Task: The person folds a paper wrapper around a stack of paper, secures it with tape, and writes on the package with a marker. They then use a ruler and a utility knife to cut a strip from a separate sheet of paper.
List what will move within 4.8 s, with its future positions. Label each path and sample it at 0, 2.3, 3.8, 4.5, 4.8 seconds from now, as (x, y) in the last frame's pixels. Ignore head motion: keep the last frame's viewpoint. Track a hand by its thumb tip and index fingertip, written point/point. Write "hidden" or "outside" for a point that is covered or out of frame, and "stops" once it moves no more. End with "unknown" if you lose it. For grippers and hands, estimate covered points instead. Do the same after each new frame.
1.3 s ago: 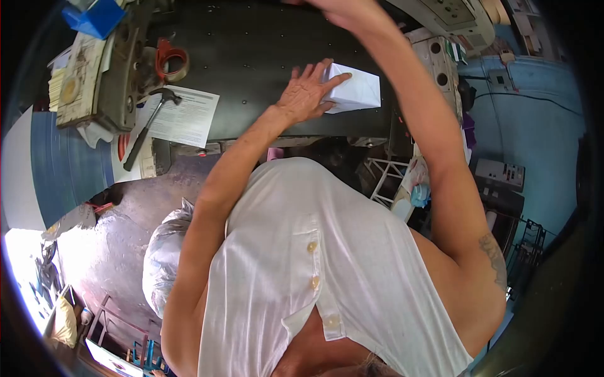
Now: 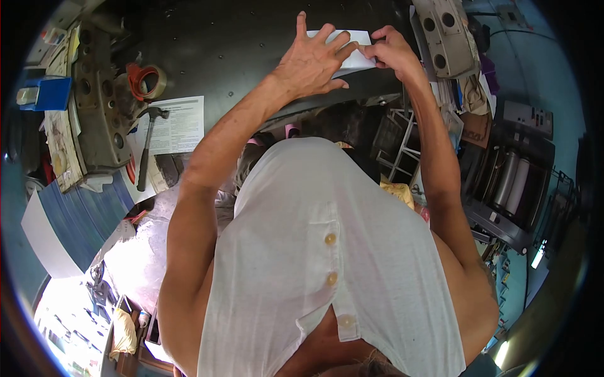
white paper-wrapped package: (347, 51) (322, 62) (336, 60) (333, 56) (326, 59)
left hand: (342, 82)/(353, 46) (320, 83)/(301, 27) (319, 56)/(293, 39) (317, 55)/(302, 36) (303, 26)/(300, 30)
right hand: (360, 48)/(372, 37) (97, 56)/(103, 52) (321, 49)/(291, 35) (342, 21)/outside (373, 82)/(351, 25)

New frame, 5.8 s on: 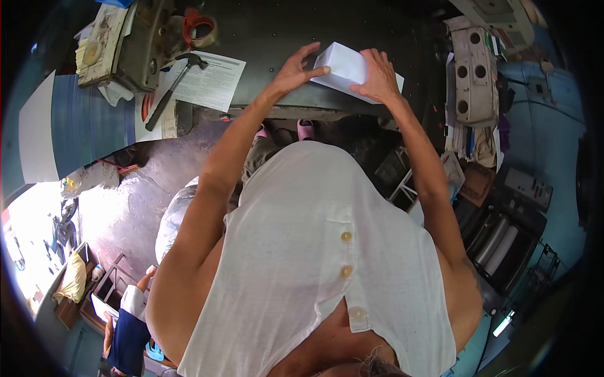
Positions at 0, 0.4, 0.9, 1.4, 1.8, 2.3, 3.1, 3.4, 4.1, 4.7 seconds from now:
white paper-wrapped package: (351, 73) (354, 73) (336, 63) (348, 69) (356, 65) stops
printed form sheet: (497, 146) (497, 146) (497, 146) (497, 146) (497, 145) (507, 145) (477, 141) (462, 131) (400, 101) (390, 91)
left hand: (328, 72)/(318, 45) (340, 70)/(336, 44) (357, 41)/(349, 32) (373, 48)/(377, 27) (376, 59)/(384, 40) (381, 77)/(390, 61) (481, 134)/(476, 132) (469, 130)/(465, 126) (399, 84)/(400, 73) (402, 130)/(405, 116)
right hand: (355, 85)/(360, 56) (385, 97)/(390, 71) (380, 91)/(366, 88) (488, 160)/(494, 161) (495, 165)/(503, 159) (513, 164)/(513, 162) (474, 165)/(479, 163) (474, 159)/(473, 153) (410, 123)/(410, 119) (406, 130)/(408, 124)

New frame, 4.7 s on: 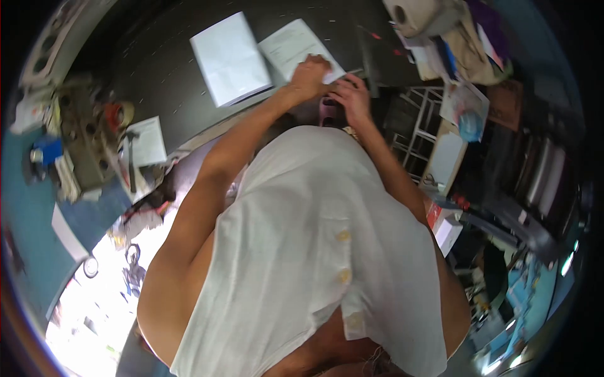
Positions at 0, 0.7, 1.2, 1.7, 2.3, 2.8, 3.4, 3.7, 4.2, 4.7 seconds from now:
printed form sheet: (299, 52) (299, 53) (298, 54) (299, 54) (298, 54) (297, 54) (297, 51) (296, 32) (234, 20) (325, 15)
white receipt slip with handwriting: hidden hidden hidden hidden hidden hidden (329, 72) (312, 64) (321, 56) (383, 54)
left hand: (331, 88)/(328, 70) (326, 83)/(325, 69) (325, 84)/(325, 70) (325, 86)/(324, 71) (331, 75)/(324, 66) (330, 75)/(324, 66) (320, 64)/(315, 59) (294, 36)/(290, 33) (198, 40)/(194, 36) (311, 25)/(314, 19)
right hand: (342, 85)/(346, 75) (336, 81)/(339, 69) (332, 82)/(337, 69) (331, 81)/(335, 67) (330, 81)/(335, 66) (330, 81)/(334, 67) (336, 77)/(337, 75) (338, 76)/(339, 76) (353, 74)/(355, 74) (412, 72)/(412, 72)

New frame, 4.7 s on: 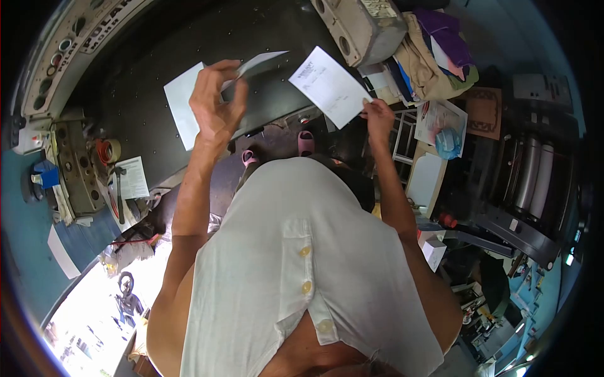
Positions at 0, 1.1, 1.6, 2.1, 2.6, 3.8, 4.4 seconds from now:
printed form sheet: (257, 64) (313, 134) (278, 181) (255, 217) (269, 264) (291, 270) (290, 253)
white receipt slip with handwriting: (330, 88) (343, 84) (340, 88) (340, 94) stops
left hand: (238, 79)/(236, 75) (287, 135)/(293, 131) (261, 167)/(262, 168) (270, 206)/(272, 207) (251, 277)/(255, 280) (295, 265)/(299, 262) (297, 251)/(300, 248)
right hand: (364, 100)/(366, 100) (375, 104)/(381, 105) (357, 111)/(359, 116) (316, 198)/(323, 193) (289, 277)/(280, 262) (287, 279)/(290, 273) (255, 301)/(257, 298)

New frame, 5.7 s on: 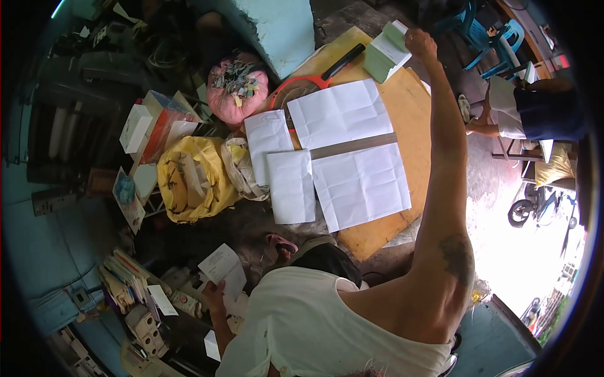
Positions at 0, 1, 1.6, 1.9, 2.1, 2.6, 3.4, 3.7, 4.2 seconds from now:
printed form sheet: (224, 271) (187, 283) (211, 352) (214, 352) stops
left hand: (222, 282)/(220, 282) (182, 299)/(180, 296) (220, 361)/(220, 359) (222, 361)/(225, 360) (227, 357)/(230, 357) (228, 358)/(231, 358) (224, 359)/(223, 364) stops
right hand: (408, 37)/(406, 35) (222, 265)/(205, 248) (200, 336)/(201, 335) (205, 342)/(204, 338) (207, 339)/(205, 335) (211, 338)/(207, 333) (209, 340)/(205, 336) stops

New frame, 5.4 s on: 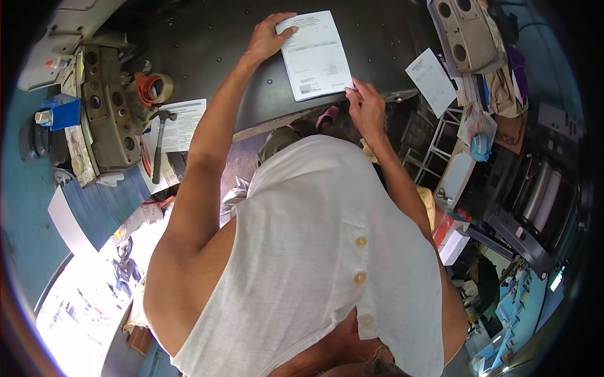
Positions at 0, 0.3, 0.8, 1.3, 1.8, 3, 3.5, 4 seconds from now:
printed form sheet: (315, 56) (315, 55) (315, 55) (313, 54) (313, 58) (309, 60) (319, 72) (312, 58)
left hand: (294, 30)/(294, 16) (296, 30)/(295, 15) (295, 30)/(293, 15) (319, 61)/(321, 51) (320, 67)/(331, 55) (325, 66)/(327, 57) (322, 66)/(332, 51) (317, 58)/(323, 46)
right hand: (349, 91)/(352, 79) (349, 88)/(352, 80) (350, 84)/(351, 80) (349, 83)/(351, 81) (340, 30)/(340, 18) (42, 135)/(45, 131) (81, 113)/(84, 107) outside

